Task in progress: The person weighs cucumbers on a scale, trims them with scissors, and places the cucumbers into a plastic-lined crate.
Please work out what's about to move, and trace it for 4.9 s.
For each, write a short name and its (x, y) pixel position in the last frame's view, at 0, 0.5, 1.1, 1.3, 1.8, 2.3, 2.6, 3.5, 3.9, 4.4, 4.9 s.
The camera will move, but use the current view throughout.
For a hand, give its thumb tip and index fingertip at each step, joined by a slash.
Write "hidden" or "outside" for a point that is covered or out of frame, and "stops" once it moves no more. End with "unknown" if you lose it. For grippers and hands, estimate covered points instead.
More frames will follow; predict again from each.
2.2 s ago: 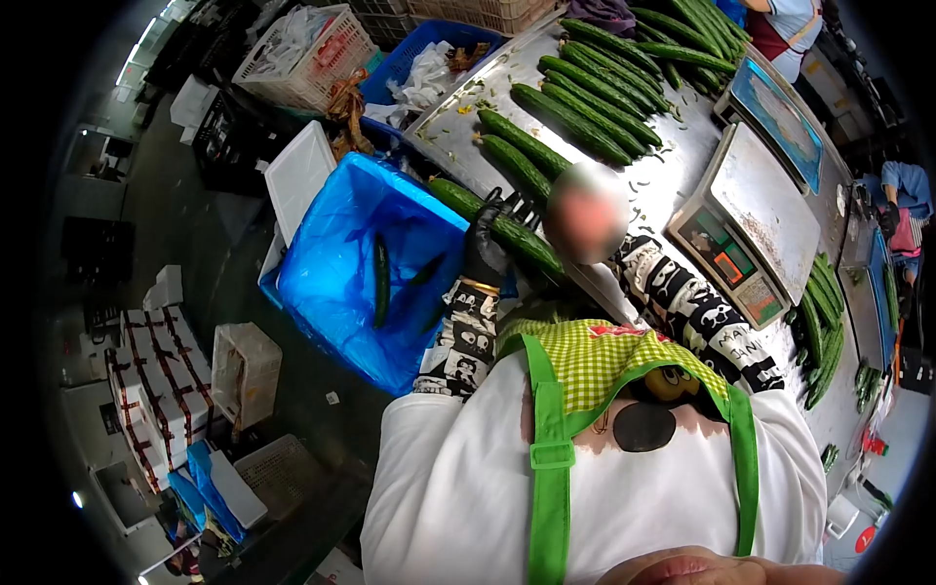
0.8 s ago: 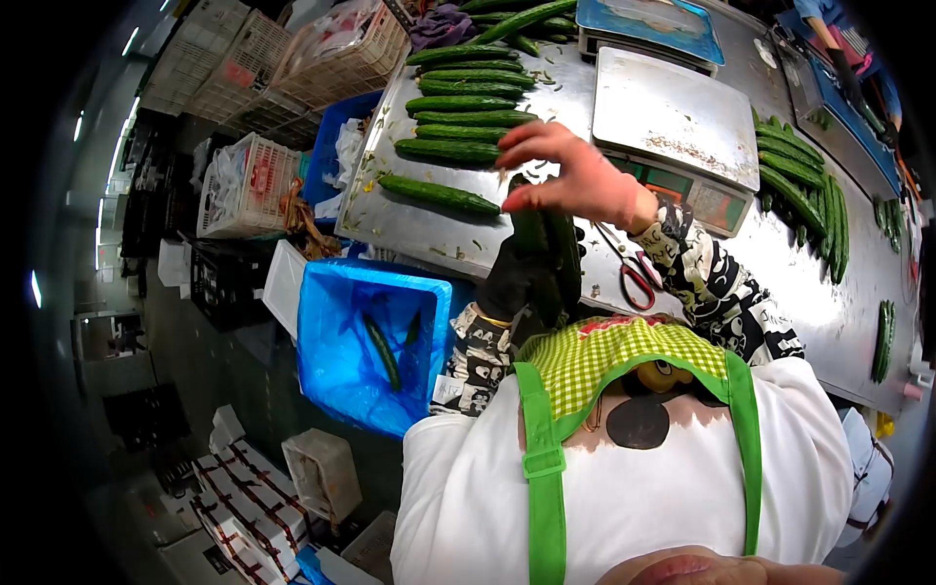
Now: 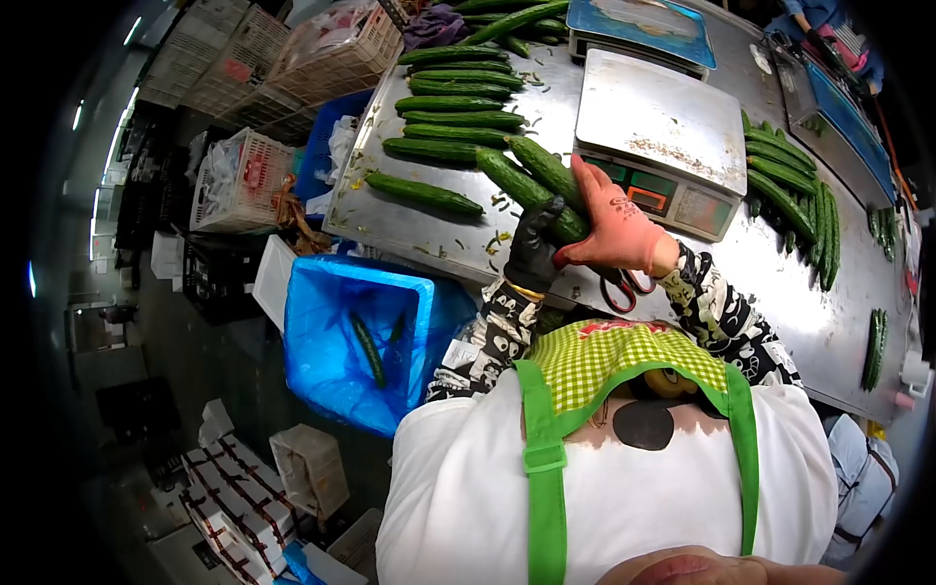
pair of cucumbers: (538, 187) (606, 125) (652, 95) (658, 94) (682, 106) (682, 103) (665, 103) (648, 84) (707, 157) (847, 222) (860, 238)
green cucumber: (424, 195) (424, 195) (424, 195) (424, 195) (424, 195) (452, 196) (456, 197) (442, 191) (479, 185) (467, 181) (467, 181)
left hand: (547, 212)/(561, 196) (621, 208)/(603, 156) (438, 287)/(438, 276) (446, 279)/(444, 267) (443, 220)/(438, 183) (482, 209)/(481, 179) (492, 209)/(486, 174) (473, 199)/(440, 171) (498, 193)/(480, 163) (479, 196)/(456, 170) (483, 218)/(453, 205)
right hand: (563, 253)/(576, 155) (634, 176)/(629, 86) (675, 123)/(672, 63) (674, 112)/(685, 61) (707, 205)/(720, 207) (706, 105)/(712, 96) (658, 71)/(668, 73) (655, 109)/(656, 63) (703, 190)/(708, 138) (831, 227)/(844, 225) (846, 238)/(862, 238)

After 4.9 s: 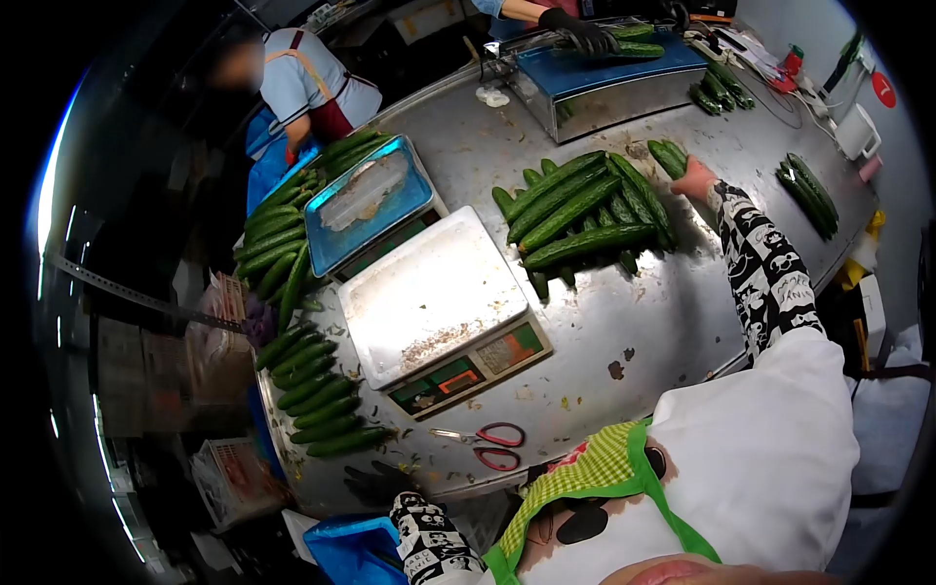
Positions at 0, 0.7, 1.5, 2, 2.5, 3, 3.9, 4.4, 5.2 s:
green cucumber with stem: (375, 575) (375, 575) (375, 575) (375, 575) (363, 574) (368, 564) outside (317, 569) (329, 534)
green cucumber with stem: hidden hidden hidden hidden (351, 574) (358, 564) outside (289, 572) (304, 535)
left hand: (374, 461)/(348, 466) (389, 448)/(362, 457) (394, 558)/(392, 561) (408, 537)/(403, 535) (392, 558)/(372, 563) (405, 550)/(381, 559) outside/(309, 581) (315, 560)/(301, 534) (328, 515)/(323, 494)
right hand: (672, 190)/(688, 165) (652, 163)/(647, 170) (517, 348)/(501, 326) (442, 463)/(421, 456) (427, 476)/(410, 469) (455, 458)/(435, 442) (513, 439)/(491, 415) (397, 510)/(382, 487) (424, 491)/(421, 483)

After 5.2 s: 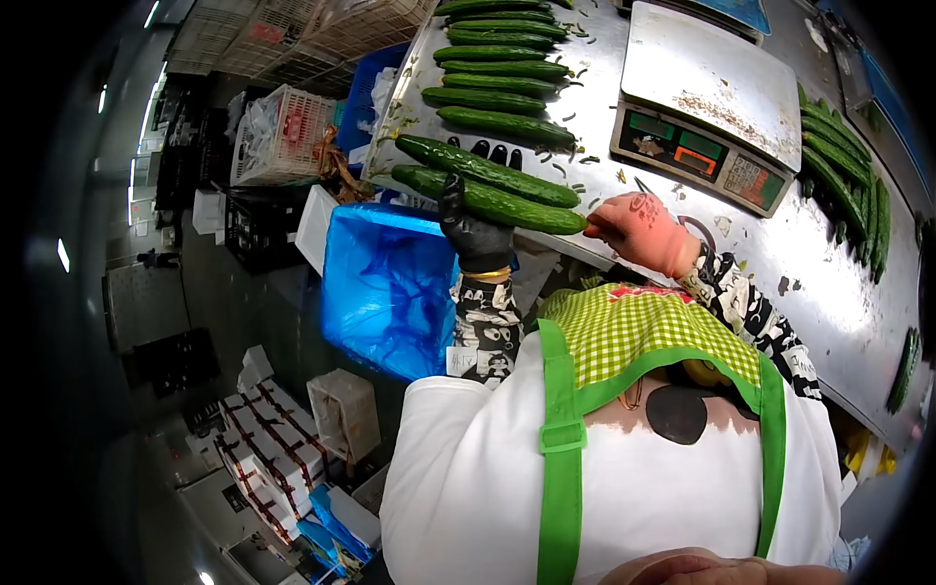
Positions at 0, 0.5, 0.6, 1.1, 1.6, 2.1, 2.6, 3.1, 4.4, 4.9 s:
red-handled scissors: (676, 219) (676, 232) (679, 234) (673, 229) (654, 191) (635, 195) (626, 197) (675, 218) (735, 277) (735, 277)
green cucumber with stem: (490, 202) (456, 205) (461, 208) (472, 228) (532, 226) (536, 238) (546, 234) (556, 220) (630, 219) (630, 213)
green cucumber with stem: (488, 171) (455, 174) (464, 177) (489, 203) (559, 203) (565, 214) (574, 213) (582, 196) (621, 256) (621, 256)
left hand: (444, 185)/(456, 155) (435, 187)/(454, 158) (461, 194)/(473, 176) (507, 225)/(509, 191) (554, 238)/(560, 215) (560, 257)/(565, 218) (570, 253)/(576, 216) (580, 236)/(581, 191) (660, 270)/(679, 216) (619, 229)/(617, 189)
right hand: (595, 231)/(597, 221) (679, 256)/(690, 221) (686, 256)/(695, 226) (685, 250)/(697, 234) (659, 245)/(671, 206) (656, 218)/(657, 211) (647, 231)/(644, 204) (677, 243)/(683, 214) (839, 220)/(845, 202) (860, 187)/(860, 157)

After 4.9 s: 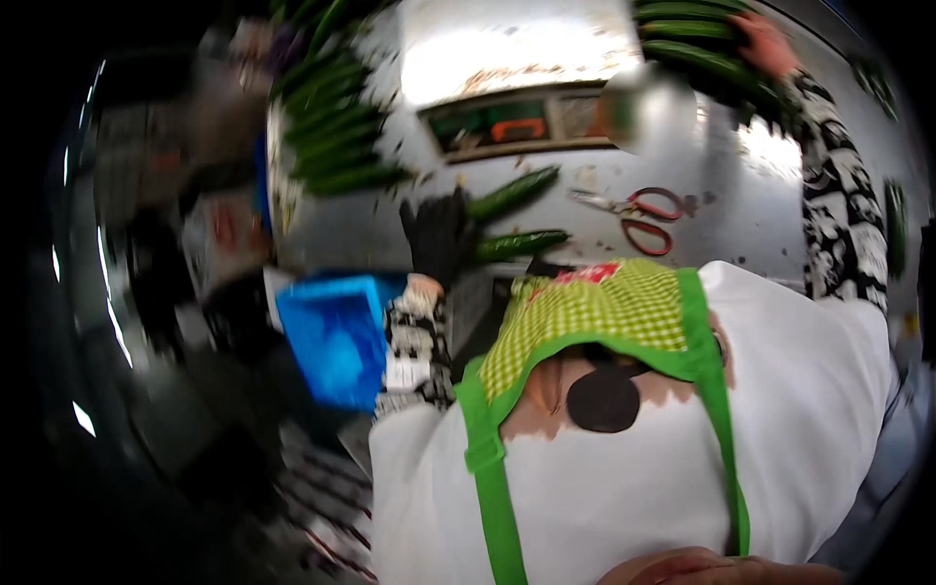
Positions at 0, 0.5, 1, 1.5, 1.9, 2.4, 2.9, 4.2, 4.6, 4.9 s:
green cucumber with stem: (490, 205) (486, 204) (502, 82) (501, 37) (501, 39) (493, 44) (526, 46) outside stops
green cucumber with stem: (505, 247) (505, 247) (505, 247) (505, 247) (505, 247) (502, 249) (501, 220) (497, 221) (497, 209) (486, 62)
long green cucumber: hidden (721, 33) outside (508, 13) (507, 13) (495, 20) (537, 21) outside stops
left hand: (478, 228)/(459, 193) (486, 227)/(476, 186) (489, 94)/(499, 58) (496, 56)/(472, 12) (431, 175)/(374, 145) (506, 268)/(495, 231) (510, 230)/(486, 202) (508, 225)/(486, 199) (496, 221)/(483, 188) (481, 82)/(484, 35)
right hand: (746, 47)/(730, 15) (750, 50)/(738, 19) (616, 21)/outside (528, 5)/outside outside (503, 57)/outside (566, 63)/outside outside (725, 95)/(719, 50) (731, 77)/(716, 38)

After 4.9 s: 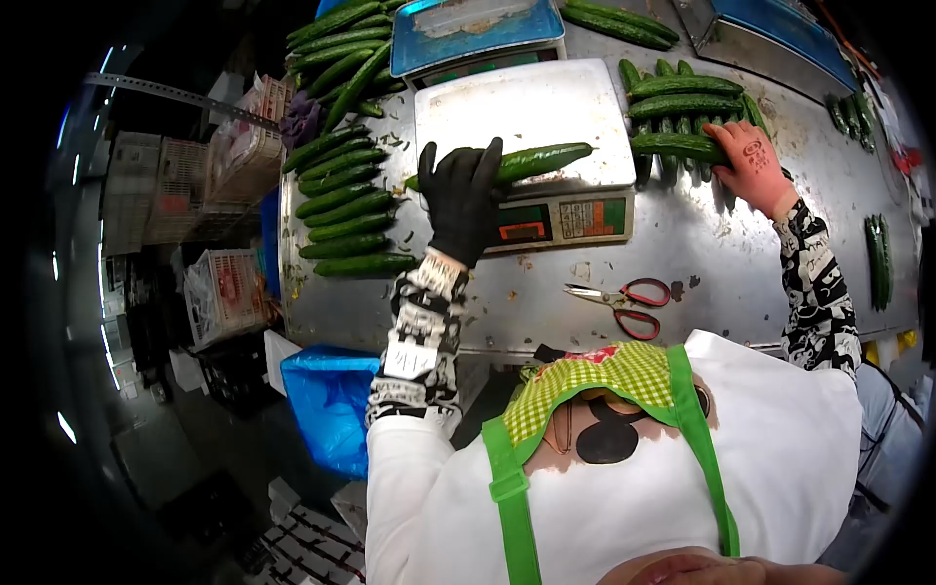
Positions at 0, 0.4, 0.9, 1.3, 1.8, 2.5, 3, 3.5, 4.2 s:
green cucumber with stem: (502, 168) (516, 142) (513, 149) (513, 149) (501, 148) (685, 151) (698, 148) (683, 139) hidden
thick green cucumber: (690, 148) (656, 95) (494, 124) (495, 125) (484, 123) (679, 128) (694, 123) (678, 120) hidden
left hand: (496, 188)/(502, 144) (523, 161)/(512, 114) (498, 184)/(440, 150) (469, 298)/(417, 291) (472, 312)/(425, 305) (473, 313)/(438, 303) (474, 314)/(445, 304) (465, 313)/(440, 309) (396, 417)/(378, 418)
right hand: (723, 165)/(710, 128) (695, 121)/(679, 79) (515, 127)/(504, 99) (557, 110)/(535, 42) (507, 162)/(469, 95) (699, 167)/(665, 102) (723, 161)/(698, 100) (704, 147)/(686, 104) (500, 341)/(478, 321)

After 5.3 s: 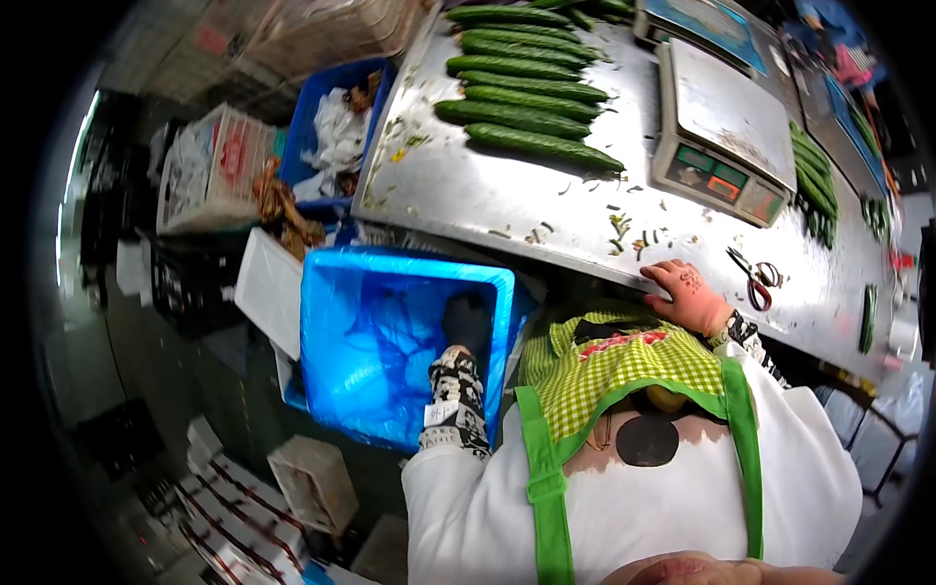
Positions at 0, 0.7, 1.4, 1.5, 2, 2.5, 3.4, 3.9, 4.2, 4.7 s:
red-handled scissors: (752, 276) (751, 272) (679, 252) (677, 242) (671, 236) (738, 265) (778, 276) (805, 293) (806, 307) hidden
green cucumber with stem: (468, 310) (496, 268) (584, 201) (584, 201) (584, 202) (576, 200) (550, 190) (553, 188) (543, 166) (531, 172)
left hand: (480, 304)/(472, 298) (512, 271)/(494, 231) (630, 206)/(631, 174) (631, 207)/(633, 174) (632, 211)/(636, 175) (578, 210)/(588, 173) (578, 220)/(543, 185) (577, 205)/(530, 176) (564, 184)/(522, 151) (574, 271)/(541, 244)
right hand: (652, 300)/(645, 270) (759, 293)/(768, 262) (679, 269)/(670, 261) (669, 257)/(663, 256) (662, 248)/(659, 246) (737, 283)/(745, 260) (776, 290)/(778, 283) (798, 304)/(801, 301) (748, 299)/(776, 266) (622, 256)/(621, 209)

